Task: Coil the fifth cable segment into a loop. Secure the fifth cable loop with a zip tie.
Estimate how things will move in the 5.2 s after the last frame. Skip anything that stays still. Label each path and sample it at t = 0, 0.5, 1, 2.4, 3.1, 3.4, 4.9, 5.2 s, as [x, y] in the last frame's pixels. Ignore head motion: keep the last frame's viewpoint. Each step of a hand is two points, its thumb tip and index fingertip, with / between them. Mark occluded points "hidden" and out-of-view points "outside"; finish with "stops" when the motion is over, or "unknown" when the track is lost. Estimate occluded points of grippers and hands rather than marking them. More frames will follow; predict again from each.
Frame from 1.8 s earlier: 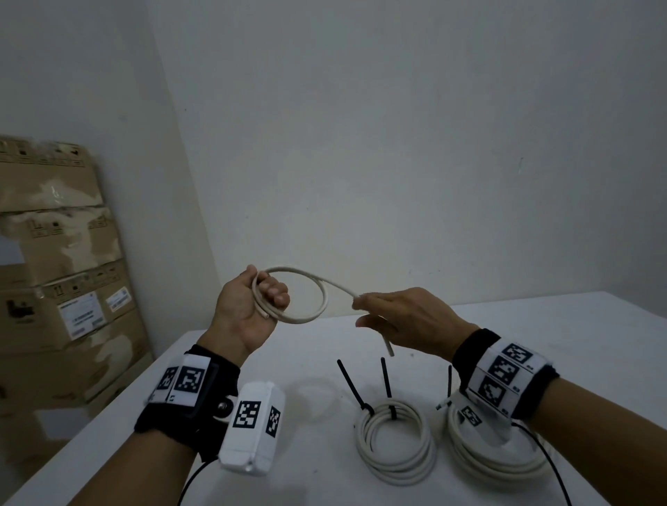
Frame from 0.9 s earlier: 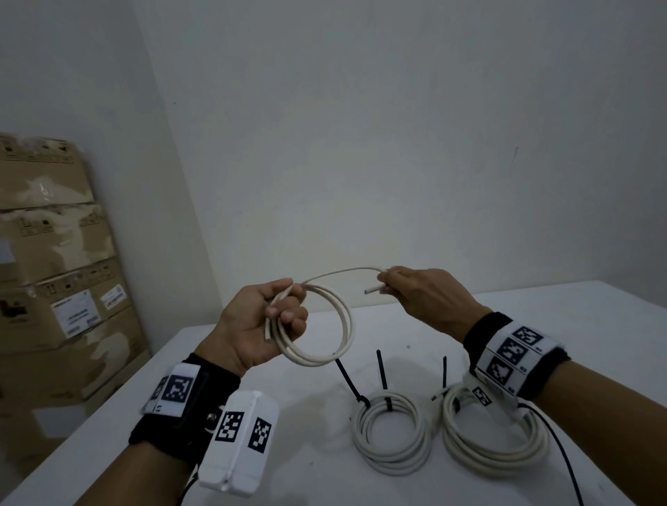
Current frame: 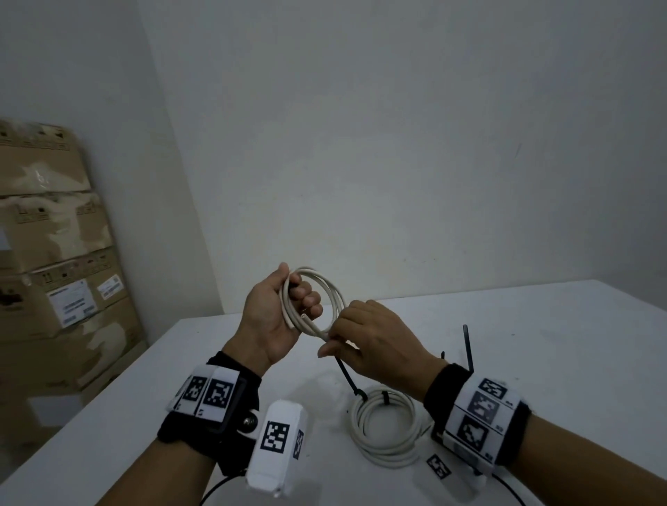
white cable segment: [314, 302] [319, 299] [328, 313] [329, 384] [318, 345] [321, 347] [119, 403] [96, 411]
left hand: [284, 263]/[298, 281] [286, 264]/[301, 288] [304, 270]/[309, 289] [304, 272]/[321, 324] [297, 302]/[302, 325] [291, 311]/[300, 329] [112, 354]/[115, 380] [83, 363]/[85, 389]
right hand: [317, 340]/[337, 338] [300, 343]/[334, 347] [364, 273]/[337, 293] [319, 332]/[310, 328] [323, 316]/[322, 314] [330, 307]/[326, 311] [151, 464]/[162, 444] [163, 470]/[163, 471]

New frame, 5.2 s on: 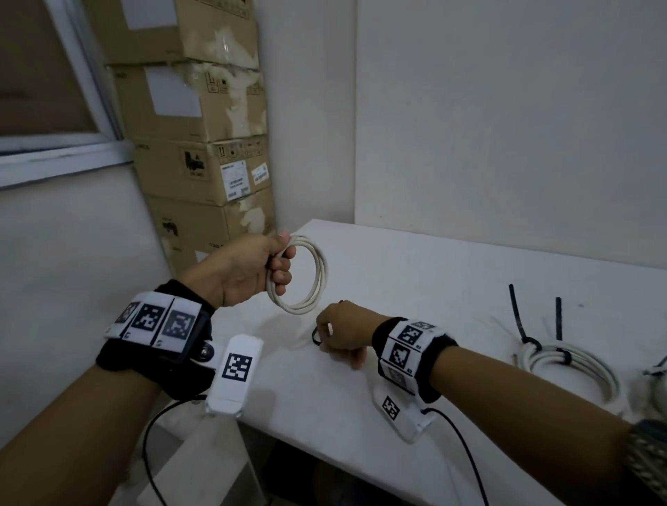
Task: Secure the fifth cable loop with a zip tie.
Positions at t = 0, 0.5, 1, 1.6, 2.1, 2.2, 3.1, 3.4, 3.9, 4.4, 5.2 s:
white cable segment: [297, 274] [399, 264] [550, 278] [604, 299] [595, 306] [589, 312] [629, 285] [639, 286] [625, 311] [643, 353] [664, 381]
black zip tie: [315, 336] [455, 263] [580, 291] [614, 215] [624, 223] [629, 234] [664, 245] outside [652, 266] outside [653, 292]
left hand: [288, 229]/[293, 252] [392, 217]/[400, 241] [551, 220]/[565, 259] [628, 226]/[625, 255] [627, 239]/[626, 259] [623, 245]/[622, 263] [637, 248]/[645, 262] [639, 249]/[649, 272] [632, 264]/[641, 287] outside/[657, 282] [651, 321]/[662, 342]
right hand: [329, 342]/[330, 343] [490, 270]/[492, 274] [629, 291]/[611, 285] [660, 247]/[640, 245] [660, 280]/[633, 257] [662, 291]/[643, 259] outside outside [654, 265]/[652, 262] [657, 257]/[657, 269] [662, 236]/outside

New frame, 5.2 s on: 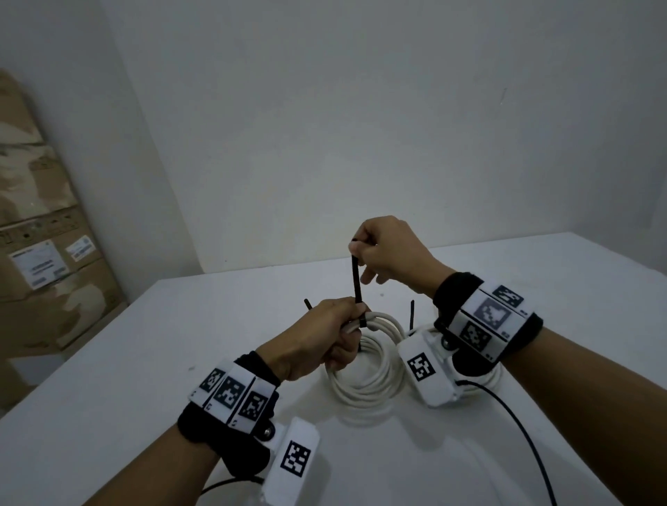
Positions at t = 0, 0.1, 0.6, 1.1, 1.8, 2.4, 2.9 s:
white cable segment: [369, 349] [371, 354] [360, 338] [357, 338] [351, 333] [342, 317] [349, 344]
black zip tie: [356, 284] [358, 288] [345, 264] [347, 268] [329, 269] [320, 264] [328, 299]
left hand: [359, 306]/[358, 322] [361, 310]/[370, 333] [347, 285]/[356, 316] [348, 292]/[349, 313] [334, 287]/[336, 306] [320, 294]/[328, 298] [324, 334]/[325, 324]
right hand: [352, 242]/[354, 253] [355, 247]/[358, 258] [334, 263]/[336, 279] [340, 270]/[344, 282] [341, 251]/[344, 271] [352, 287]/[351, 288] [368, 326]/[362, 319]

